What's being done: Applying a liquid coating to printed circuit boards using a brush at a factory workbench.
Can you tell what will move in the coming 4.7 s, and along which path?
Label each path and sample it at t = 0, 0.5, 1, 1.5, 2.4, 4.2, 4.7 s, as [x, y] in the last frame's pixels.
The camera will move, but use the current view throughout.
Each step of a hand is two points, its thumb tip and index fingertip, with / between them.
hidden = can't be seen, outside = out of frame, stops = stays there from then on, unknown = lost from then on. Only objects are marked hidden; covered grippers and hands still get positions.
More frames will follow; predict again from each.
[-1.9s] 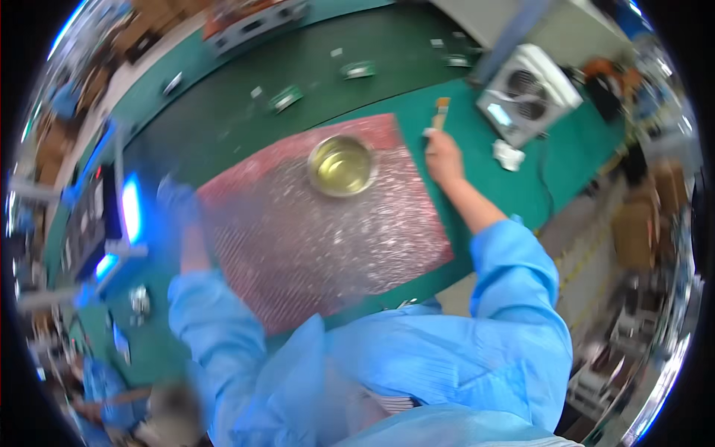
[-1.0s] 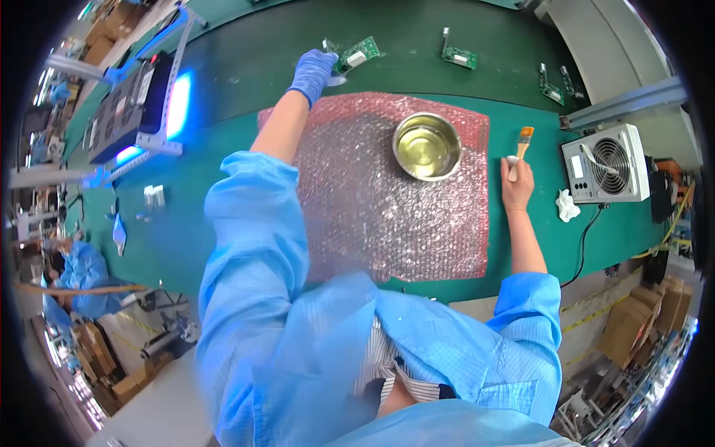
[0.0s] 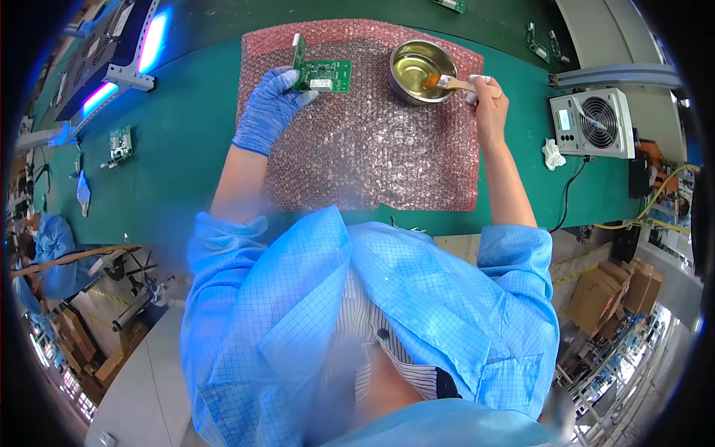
wooden-handled brush with orange bristles: [456, 84] [490, 83] [482, 102] [454, 79] [423, 117] [427, 83] [400, 91]
green circuit board: [323, 76] [363, 75] [368, 78] [378, 91] [371, 95] [359, 64] [353, 49]
left hand: [289, 73]/[293, 72] [334, 56]/[342, 55] [338, 58]/[344, 58] [365, 57]/[371, 56] [356, 67]/[361, 60] [331, 51]/[336, 40] [324, 36]/[322, 27]
right hand: [479, 79]/[469, 80] [508, 85]/[500, 83] [492, 116]/[490, 108] [482, 76]/[467, 68] [437, 107]/[432, 111] [443, 86]/[436, 86] [419, 84]/[413, 88]

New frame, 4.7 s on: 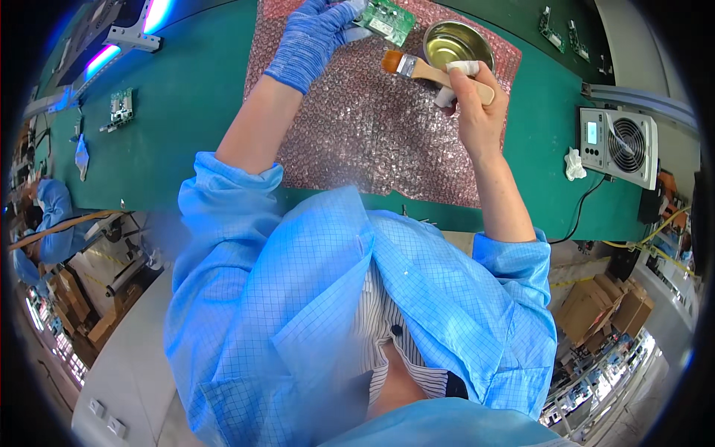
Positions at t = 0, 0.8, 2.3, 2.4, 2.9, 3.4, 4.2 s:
wooden-handled brush with orange bristles: [433, 74] [497, 78] [516, 84] [502, 84] [480, 86] [464, 70] [472, 86]
green circuit board: [385, 20] outside stops
green circuit board: hidden hidden [424, 62] [428, 70] [425, 75] [421, 66] [414, 51]
left hand: [352, 2]/outside outside [413, 27]/[420, 25] [423, 35]/[429, 34] [424, 41]/[429, 36] [415, 31]/[419, 27] [410, 20]/[415, 17]
right hand: [456, 70]/[448, 72] [523, 86]/[513, 83] [542, 97]/[532, 88] [528, 97]/[520, 83] [503, 93]/[492, 91] [484, 83]/[476, 74] [495, 89]/[484, 83]

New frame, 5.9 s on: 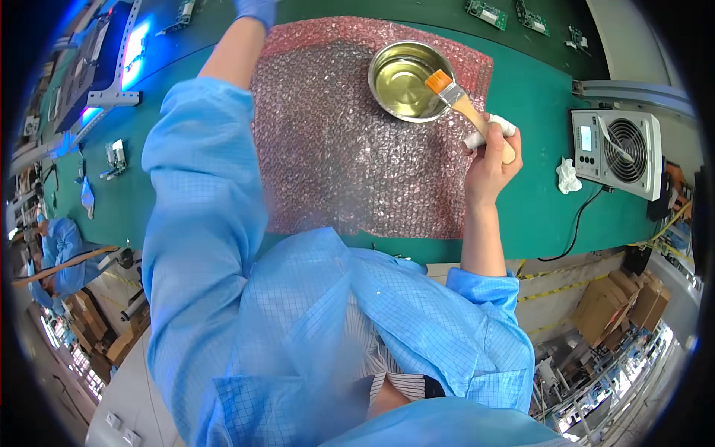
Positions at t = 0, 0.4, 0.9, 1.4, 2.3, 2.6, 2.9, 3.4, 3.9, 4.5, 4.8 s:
wooden-handled brush with orange bristles: [469, 112] [511, 125] [462, 103] [451, 99] [433, 103] [428, 103] [421, 141] [398, 136] [417, 126] [404, 122] [407, 115]
green circuit board: [487, 13] [494, 12] [393, 18] [278, 57] [349, 137] [355, 130] [352, 107] [356, 100] [348, 99] [353, 66] [357, 53]
left hand: outside [477, 12]/[469, 3] outside [246, 52]/[256, 50] [362, 66]/[371, 64] [361, 66]/[371, 62] [348, 59]/[356, 53] [345, 56]/[352, 50] [334, 58]/[342, 52] [323, 47]/[322, 41] [318, 30]/[315, 25]
right hand: [499, 124]/[488, 120] [537, 146]/[529, 139] [489, 103]/[479, 103] [474, 92]/[466, 95] [465, 114]/[455, 96] [450, 106]/[442, 100] [442, 134]/[435, 133] [410, 136]/[411, 129] [444, 124]/[435, 120] [432, 118]/[426, 120] [435, 111]/[428, 113]

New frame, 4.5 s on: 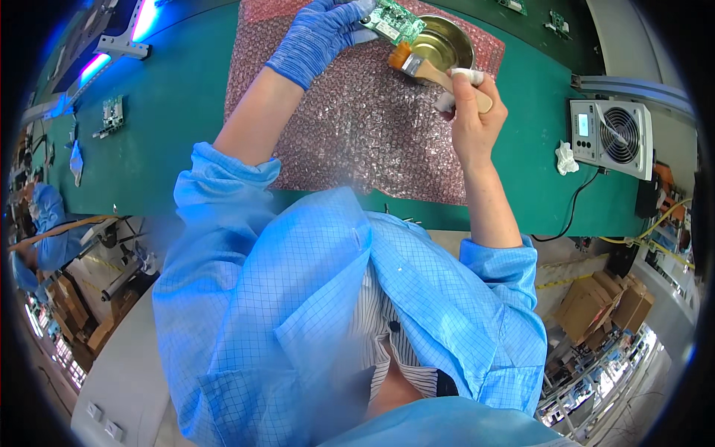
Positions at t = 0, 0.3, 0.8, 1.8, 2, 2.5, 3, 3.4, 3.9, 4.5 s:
wooden-handled brush with orange bristles: [436, 76] [439, 70] [487, 77] [550, 115] [551, 131] [541, 88] [501, 54] [479, 50] [476, 56] [468, 70]
green circuit board: [394, 21] [393, 15] outside outside outside outside outside outside outside hidden
green circuit board: [513, 4] [513, 4] [513, 4] outside outside outside [147, 35] [166, 130] [170, 75] [323, 36]
left hand: [365, 4]/outside outside outside [504, 5]/outside [513, 14]/outside outside [195, 9]/[191, 13] [175, 109]/[170, 111] [183, 76]/[183, 73] [290, 21]/[306, 22]
right hand: [462, 74]/[455, 77] [466, 68]/[457, 71] [510, 97]/[507, 90] [568, 140]/[561, 133] [567, 154]/[562, 149] [558, 110]/[554, 100] [530, 69]/[520, 62] [519, 63]/[511, 54] [508, 72]/[501, 63] [494, 67]/[485, 69]

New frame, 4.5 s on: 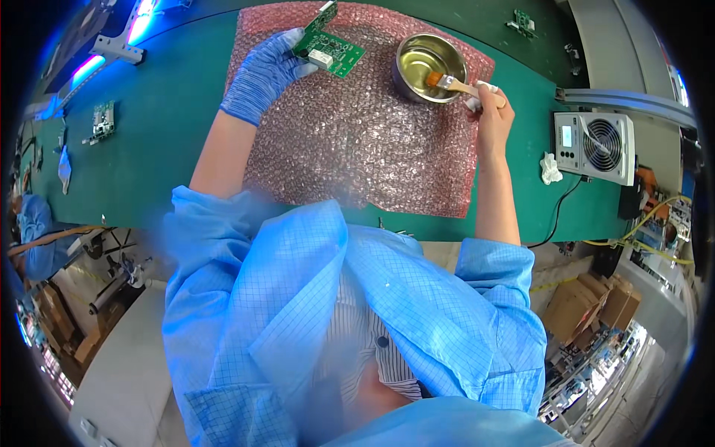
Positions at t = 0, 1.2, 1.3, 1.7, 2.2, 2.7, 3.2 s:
wooden-handled brush with orange bristles: [460, 87] [443, 76] [443, 76] [445, 109] [421, 110] [419, 98] [432, 103]
green circuit board: [332, 54] [395, 97] [396, 95] [388, 77] stops
left hand: [291, 34]/[306, 36] [387, 43]/[393, 43] [386, 44]/[393, 42] [375, 41]/[378, 37] [378, 43]/[380, 36] [380, 39]/[380, 38] [374, 35]/[377, 31]
right hand: [485, 85]/[476, 87] [468, 84]/[460, 73] [469, 81]/[460, 74] [467, 103]/[460, 103] [432, 107]/[429, 102] [437, 99]/[431, 92] [455, 99]/[446, 97]

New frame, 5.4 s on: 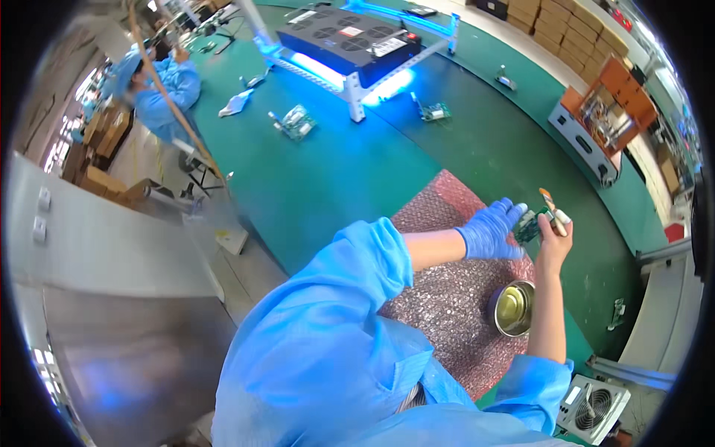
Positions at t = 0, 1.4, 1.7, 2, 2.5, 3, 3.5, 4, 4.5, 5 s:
wooden-handled brush with orange bristles: [553, 210] [528, 331] [544, 349] [536, 333] [511, 320] [504, 335] [492, 340] [494, 335] [516, 320] [507, 313]
green circuit board: [528, 227] [474, 287] [483, 292] [488, 306] [475, 319] [480, 305] [480, 306] [486, 301] [497, 287] [503, 267]
left hand: [515, 241]/[518, 207] [467, 246]/[470, 246] [477, 252]/[481, 252] [493, 271]/[497, 269] [493, 287]/[497, 281] [490, 276]/[494, 268] [488, 275]/[492, 267] [488, 266]/[494, 259] [489, 254]/[494, 243] [493, 234]/[496, 226]
right hand: [544, 217]/[555, 211] [543, 337]/[537, 336] [560, 355]/[553, 354] [551, 348]/[548, 339] [525, 330]/[523, 319] [518, 342]/[516, 336] [506, 343]/[504, 337] [509, 345]/[507, 337] [525, 333]/[521, 329] [523, 322]/[519, 316]

